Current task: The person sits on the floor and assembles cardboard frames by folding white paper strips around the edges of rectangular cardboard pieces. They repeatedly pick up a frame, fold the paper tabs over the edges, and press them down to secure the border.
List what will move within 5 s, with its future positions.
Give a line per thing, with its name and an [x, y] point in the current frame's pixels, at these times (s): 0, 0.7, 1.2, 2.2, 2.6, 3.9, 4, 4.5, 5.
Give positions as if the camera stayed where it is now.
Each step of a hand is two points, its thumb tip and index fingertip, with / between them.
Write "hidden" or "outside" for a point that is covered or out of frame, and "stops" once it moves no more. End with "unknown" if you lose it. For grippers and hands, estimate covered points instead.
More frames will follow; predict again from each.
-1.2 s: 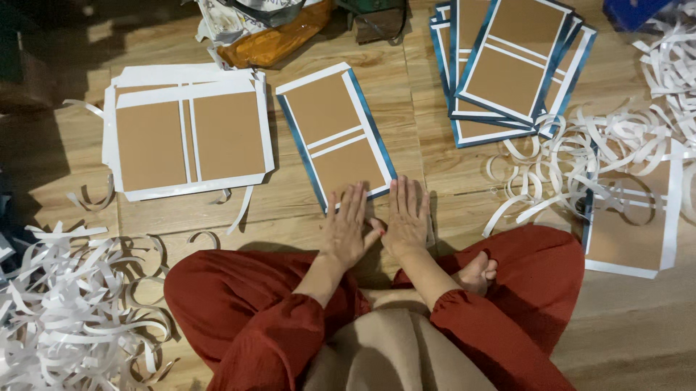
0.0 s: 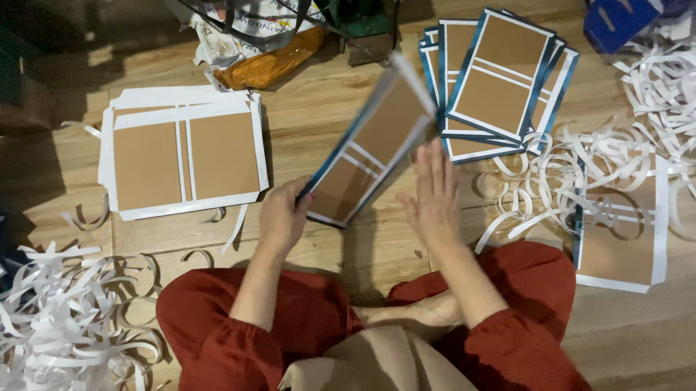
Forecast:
blue-edged cardboard cover with white tape strips: [368, 150] [344, 151] [346, 152] [346, 154] [346, 156] [338, 161] [339, 159] [336, 158] [335, 155]
left hand: [312, 195]/[315, 182] [331, 212]/[329, 180] [337, 217]/[324, 184] [338, 217]/[323, 182] [335, 224]/[322, 190] [352, 221]/[348, 201] [349, 219]/[348, 200] [368, 230]/[354, 199] [363, 259]/[325, 231]
right hand: [398, 196]/[414, 150] [386, 195]/[385, 189] [354, 227]/[357, 230] [556, 184]/[566, 172] [391, 182]/[409, 183] [376, 210]/[380, 193] [374, 210]/[376, 194] [369, 243]/[381, 198] [366, 231]/[386, 191]

